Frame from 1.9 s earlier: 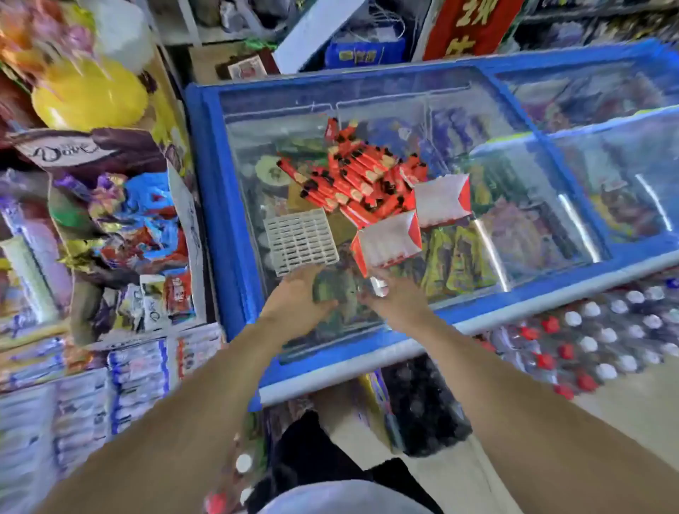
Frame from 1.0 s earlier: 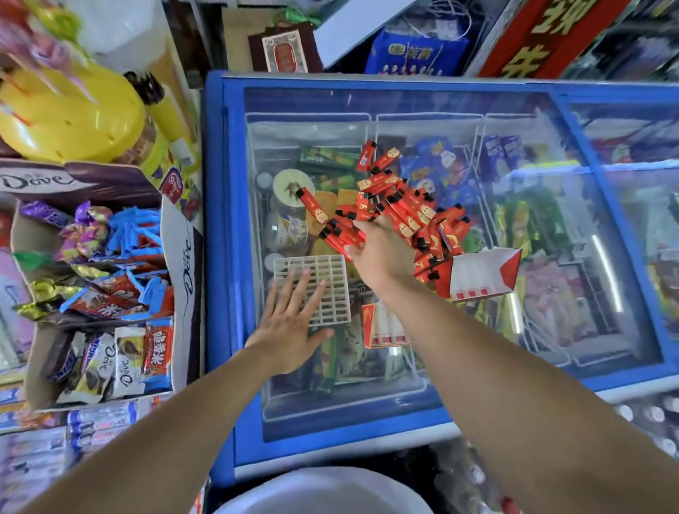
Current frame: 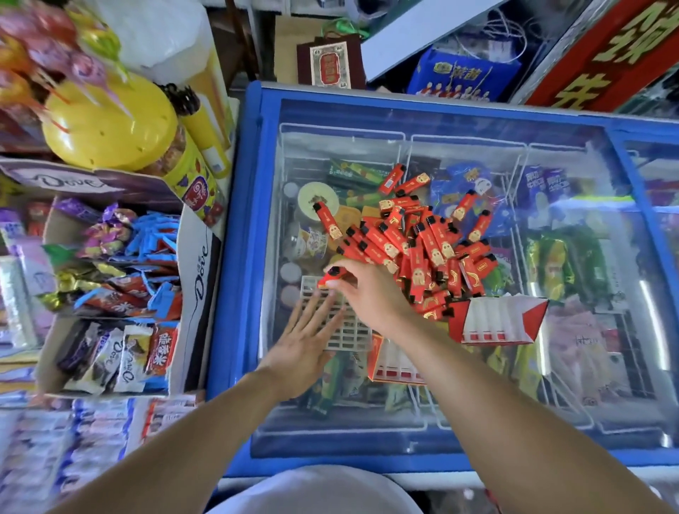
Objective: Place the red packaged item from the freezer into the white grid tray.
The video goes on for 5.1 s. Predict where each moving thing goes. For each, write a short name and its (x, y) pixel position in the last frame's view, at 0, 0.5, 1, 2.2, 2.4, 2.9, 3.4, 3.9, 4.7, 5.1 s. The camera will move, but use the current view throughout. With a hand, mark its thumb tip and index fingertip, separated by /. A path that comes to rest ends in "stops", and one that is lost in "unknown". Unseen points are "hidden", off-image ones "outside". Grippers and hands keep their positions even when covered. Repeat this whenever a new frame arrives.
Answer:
white grid tray: (336, 315) (330, 327) (334, 321) (320, 324) stops
red and white display box: (403, 361) (403, 361) (403, 361) (403, 361) (403, 361) (421, 364) (415, 358) (411, 358) (405, 352) (407, 352)
red lighter: (331, 278) (303, 289) (296, 290) stops
red lighter: hidden hidden hidden hidden hidden hidden (417, 271) (429, 283) (385, 344) (383, 343)
left hand: (333, 344)/(342, 301) (322, 359)/(330, 317) (320, 365)/(331, 315) (318, 372)/(329, 315) (329, 380)/(319, 312) (398, 377)/(401, 307) (393, 371)/(383, 301) (389, 373)/(371, 303) (378, 376)/(364, 316) (378, 374)/(364, 315)
right hand: (329, 279)/(330, 265) (302, 287)/(305, 278) (385, 258)/(383, 242) (381, 259)/(383, 238) (432, 243)/(449, 231) (401, 262)/(404, 248) (403, 285)/(425, 263) (418, 294)/(417, 290) (385, 349)/(387, 335) (385, 348)/(390, 335)

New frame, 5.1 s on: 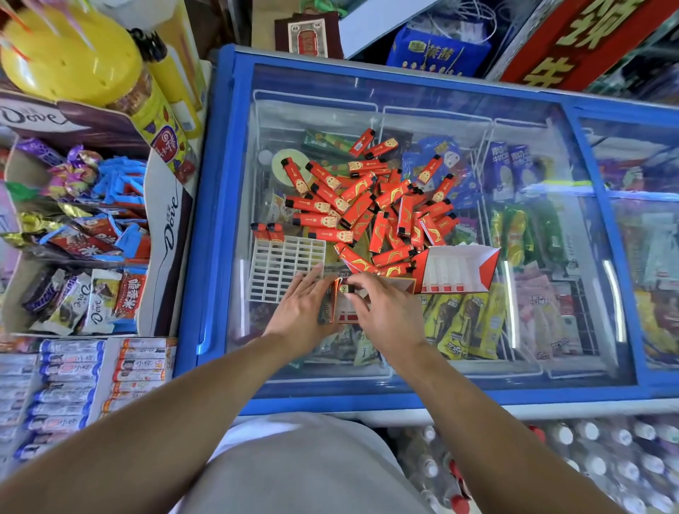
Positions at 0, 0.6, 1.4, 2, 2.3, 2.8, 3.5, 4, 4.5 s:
red lighter: hidden hidden (387, 245) (362, 282) (362, 286) (353, 280) stops
red lighter: hidden hidden hidden hidden hidden hidden (427, 204) (372, 283) (373, 281)
left hand: (344, 321)/(332, 267) (348, 321)/(332, 264) (343, 327)/(330, 260) (336, 325)/(342, 262) (332, 330)/(341, 265) (333, 326)/(345, 266) (336, 321)/(325, 264) stops
right hand: (349, 292)/(353, 280) (361, 274)/(362, 268) (401, 251)/(398, 235) (356, 290)/(356, 276) (354, 293)/(360, 281) (368, 276)/(371, 261) (417, 212)/(421, 199) (367, 291)/(376, 276) (372, 287)/(369, 272)

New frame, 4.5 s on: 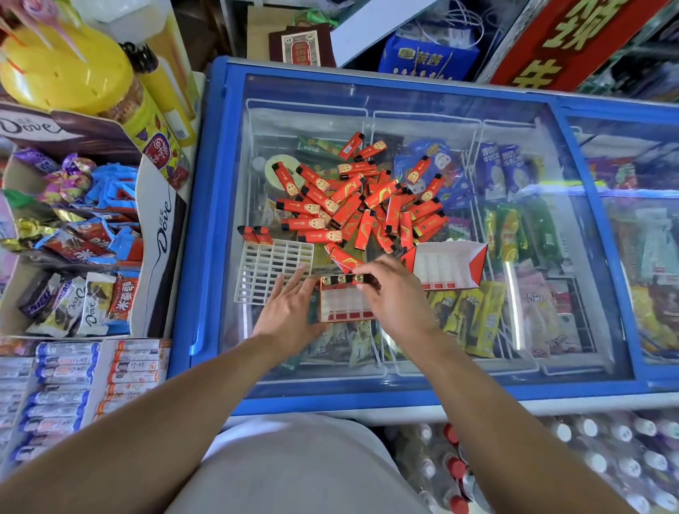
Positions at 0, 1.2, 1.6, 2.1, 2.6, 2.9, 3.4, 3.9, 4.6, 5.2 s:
red lighter: hidden (363, 229) (374, 215) (383, 272) (373, 284) (373, 281) (371, 278) (371, 278) hidden hidden
red lighter: hidden hidden hidden hidden hidden hidden hidden (370, 219) (338, 299) (327, 288)
right hand: (360, 284)/(357, 270) (354, 225)/(372, 232) (364, 218)/(373, 214) (384, 276)/(384, 265) (375, 288)/(374, 275) (373, 290)/(377, 277) (374, 264)/(380, 262) (364, 234)/(386, 203) (335, 305)/(334, 290) (324, 295)/(327, 281)

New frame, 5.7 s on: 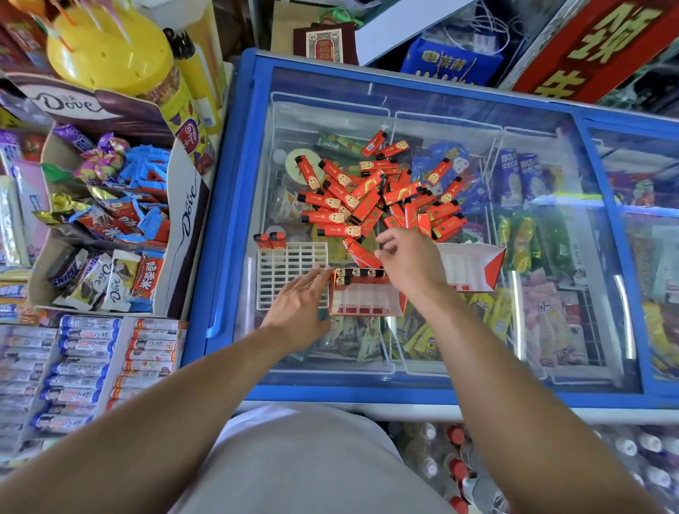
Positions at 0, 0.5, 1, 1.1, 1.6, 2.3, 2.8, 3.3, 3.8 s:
red lighter: hidden (359, 240) (371, 265) (367, 272) (360, 282) stops
red lighter: hidden hidden hidden hidden hidden (351, 249) (351, 248) (385, 284) (383, 288)
left hand: (333, 317)/(328, 258) (333, 319)/(326, 259) (334, 320)/(327, 260) (335, 320)/(326, 260) (333, 322)/(327, 260) (324, 321)/(324, 263) (323, 329)/(304, 266) (346, 328)/(347, 268) (336, 333)/(346, 270)
right hand: (377, 251)/(377, 240) (364, 244)/(365, 236) (371, 264)/(374, 252) (369, 270)/(371, 257) (353, 292)/(361, 277) (352, 263)/(374, 258) (347, 247)/(358, 234) (390, 284)/(390, 271) (378, 290)/(375, 279)

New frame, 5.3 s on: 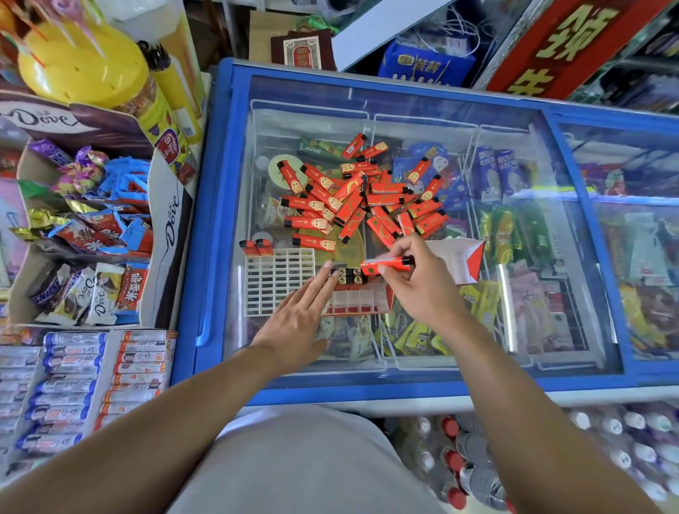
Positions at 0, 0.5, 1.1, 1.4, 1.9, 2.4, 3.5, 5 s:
red lighter: (387, 265) (415, 268) (382, 283) (380, 282) (374, 267) stops
red lighter: hidden hidden hidden hidden hidden (377, 221) (337, 295) hidden
left hand: (329, 338)/(332, 270) (326, 335)/(332, 269) (328, 334)/(334, 268) (327, 336)/(334, 268) (317, 328)/(323, 265) (293, 333)/(282, 273) (300, 324)/(293, 268) (318, 297)/(352, 240)
right hand: (383, 266)/(392, 255) (402, 271)/(413, 265) (377, 286)/(379, 273) (377, 285)/(383, 275) (397, 227)/(391, 225) (391, 225)/(387, 225) (337, 299)/(339, 288) (421, 215)/(421, 198)

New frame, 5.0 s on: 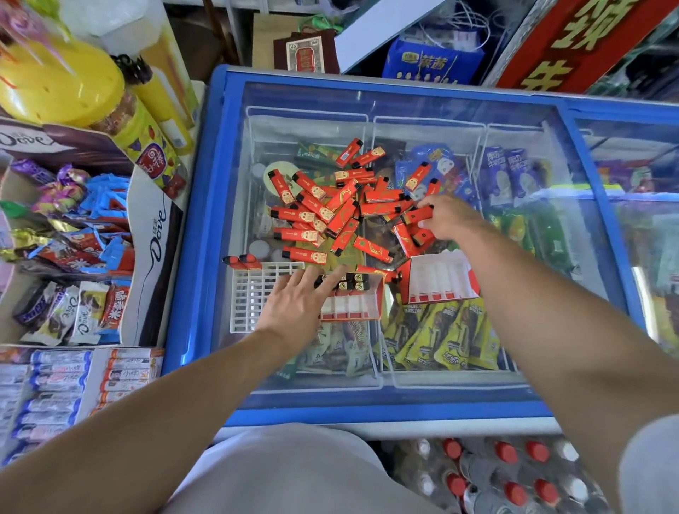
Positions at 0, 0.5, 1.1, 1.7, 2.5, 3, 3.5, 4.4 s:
red and white display box: (438, 278) (438, 278) (422, 300) (423, 301) (419, 296) (410, 296) stops
red lighter: (419, 214) (453, 226) (399, 297) (402, 282) (393, 276) stops
red lighter: hidden hidden hidden hidden (381, 241) (376, 231) (341, 225) (332, 291)
left hand: (307, 313)/(340, 255) (307, 314)/(338, 248) (301, 310)/(341, 249) (294, 309)/(340, 251) (291, 311)/(345, 253) (292, 332)/(279, 275) (279, 351)/(262, 283) (280, 364)/(264, 287)
right hand: (420, 224)/(420, 206) (445, 235)/(444, 225) (397, 299)/(399, 290) (403, 286)/(409, 274) (426, 270)/(414, 264) (376, 245)/(377, 245) (338, 233)/(345, 225) (330, 299)/(327, 284)

